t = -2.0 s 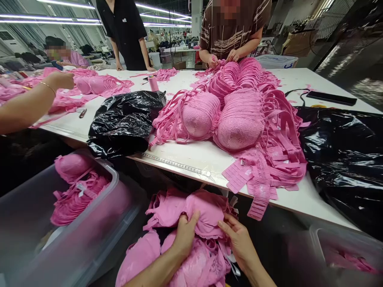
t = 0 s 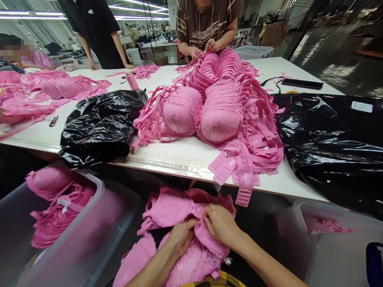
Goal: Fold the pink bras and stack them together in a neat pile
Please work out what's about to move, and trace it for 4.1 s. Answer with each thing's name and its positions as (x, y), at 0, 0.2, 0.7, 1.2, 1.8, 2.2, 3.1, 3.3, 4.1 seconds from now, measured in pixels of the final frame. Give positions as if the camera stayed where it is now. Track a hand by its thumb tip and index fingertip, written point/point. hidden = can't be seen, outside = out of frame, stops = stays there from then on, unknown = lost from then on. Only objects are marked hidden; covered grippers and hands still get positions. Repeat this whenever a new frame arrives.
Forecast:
pink bra: (190, 210) (191, 209) (190, 208) (189, 209) (188, 207) (192, 211) (188, 208) (184, 208) (181, 207)
left hand: (202, 221)/(201, 214) (201, 221)/(201, 214) (203, 219)/(202, 213) (201, 220)/(197, 214) (199, 214)/(198, 209) (206, 219)/(204, 215) (209, 221)/(206, 210) (207, 218)/(203, 210) (204, 219)/(200, 210)
right hand: (207, 214)/(205, 218) (207, 214)/(205, 219) (206, 209)/(205, 216) (203, 209)/(202, 216) (206, 224)/(205, 229) (212, 244)/(211, 251) (213, 217)/(211, 197) (212, 218)/(209, 217) (210, 214)/(213, 226)

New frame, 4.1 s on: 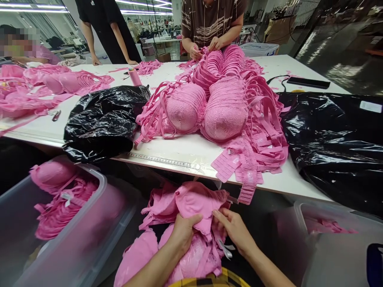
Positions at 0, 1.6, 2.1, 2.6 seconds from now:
pink bra: (183, 204) (158, 228) stops
stack of pink lace bras: (168, 257) (144, 286) outside (166, 270)
left hand: (206, 216)/(201, 207) (92, 278)/(105, 260) outside/(93, 277) outside/(157, 271)
right hand: (211, 211)/(214, 223) (195, 271)/(191, 282) unknown

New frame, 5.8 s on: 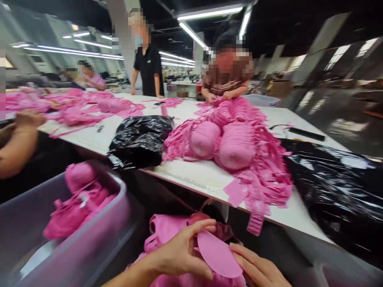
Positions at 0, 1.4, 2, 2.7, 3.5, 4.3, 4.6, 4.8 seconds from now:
pink oval bra pad: (218, 254) (179, 233) (172, 232) (169, 225) (171, 231) (172, 241) (159, 253) (157, 260)
left hand: (209, 276)/(210, 226) (175, 227)/(180, 220) (174, 225)/(179, 223) (174, 235)/(178, 227) (174, 234)/(175, 228) (167, 247)/(172, 244) (167, 255)/(169, 250) (161, 258)/(167, 257)
right hand: (237, 273)/(225, 258) (183, 229)/(185, 225) (172, 224)/(176, 225) (178, 229)/(178, 223) (176, 229)/(177, 217) (169, 245)/(168, 241) (170, 256)/(167, 258) (166, 258)/(164, 263)

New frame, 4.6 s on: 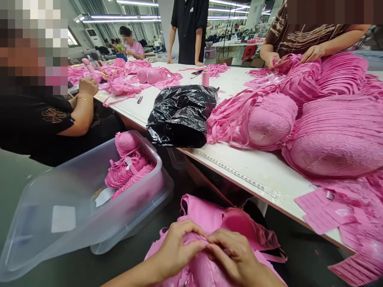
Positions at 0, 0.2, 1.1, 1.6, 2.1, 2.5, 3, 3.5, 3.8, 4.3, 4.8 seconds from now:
left hand: (205, 244)/(207, 239) (198, 245)/(205, 245) (178, 209)/(183, 212) (182, 210)/(186, 213) (189, 211)/(192, 215) (191, 209)/(194, 211) (192, 210)/(196, 211) (195, 214)/(197, 214) (194, 216)/(196, 218) (188, 220)/(195, 220) (193, 216)/(196, 216)
right hand: (209, 248)/(205, 248) (204, 247)/(201, 251) (192, 210)/(193, 216) (193, 208)/(194, 213) (193, 208)/(195, 214) (195, 208)/(197, 215) (195, 229)/(191, 226) (202, 215)/(201, 221) (201, 216)/(199, 219) (198, 217)/(198, 221) (197, 216)/(199, 219)

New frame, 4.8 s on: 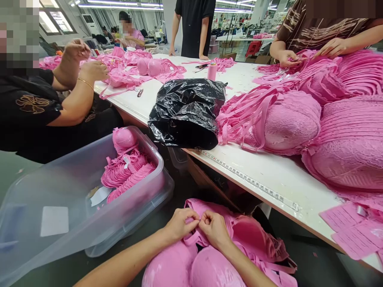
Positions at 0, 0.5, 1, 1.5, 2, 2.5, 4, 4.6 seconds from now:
left hand: (198, 222)/(201, 223) (195, 221)/(202, 222) (197, 220)/(200, 221) (196, 221)/(201, 224) (197, 219)/(202, 218) (199, 218)/(205, 221) (206, 220)/(203, 217) (210, 218)/(204, 216)
right hand: (202, 222)/(204, 226) (202, 222)/(203, 227) (202, 222)/(204, 226) (202, 223)/(204, 228) (203, 221)/(204, 226) (205, 219)/(206, 224) (213, 216)/(212, 222) (211, 222)/(211, 226)

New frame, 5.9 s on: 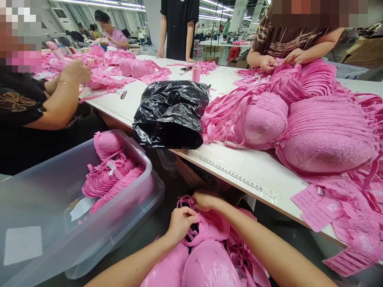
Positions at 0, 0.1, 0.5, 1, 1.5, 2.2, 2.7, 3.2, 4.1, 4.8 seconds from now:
pink bra: (221, 223) (221, 223) (214, 227) (218, 224) (220, 218) (221, 217) stops
left hand: (197, 218)/(197, 218) (194, 216)/(194, 216) (184, 216)/(189, 219) (185, 220)/(189, 221) (186, 222)/(189, 224) (190, 222)/(191, 220) (188, 221)/(191, 222) (189, 220)/(189, 219) (192, 216)/(191, 215) (195, 213)/(192, 213)
right hand: (196, 205)/(197, 206) (192, 202)/(194, 205) (184, 200)/(188, 204) (188, 202)/(184, 202) (195, 220)/(193, 224) (193, 219)/(193, 224) (194, 220)/(192, 225) (192, 219)/(192, 225) (193, 216)/(193, 223) (196, 229)/(195, 236)

